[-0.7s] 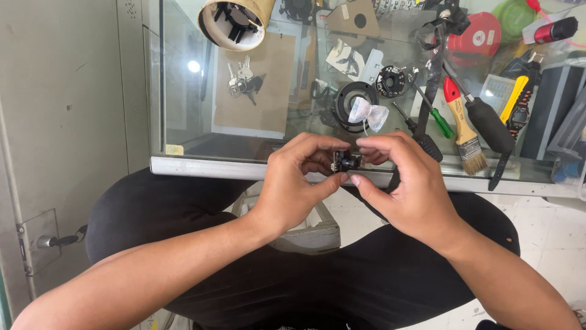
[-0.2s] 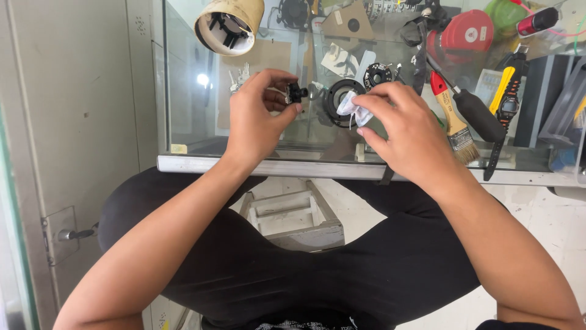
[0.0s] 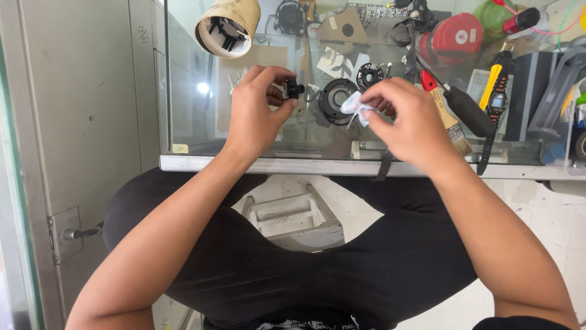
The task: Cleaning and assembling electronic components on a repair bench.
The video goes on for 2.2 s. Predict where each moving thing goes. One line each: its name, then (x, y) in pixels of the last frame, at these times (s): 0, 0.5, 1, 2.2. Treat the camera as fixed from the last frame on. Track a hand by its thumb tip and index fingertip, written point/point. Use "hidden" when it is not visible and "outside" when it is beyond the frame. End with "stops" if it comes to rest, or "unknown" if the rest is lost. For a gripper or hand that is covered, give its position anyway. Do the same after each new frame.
small white pinched sachet: (357, 107) (362, 138) stops
left hand: (291, 101)/(291, 77) (292, 94)/(291, 69) (288, 94)/(293, 67) (346, 207)/(353, 194)
right hand: (368, 114)/(362, 100) (378, 138)/(368, 127) (406, 126)/(401, 108) (573, 195)/outside

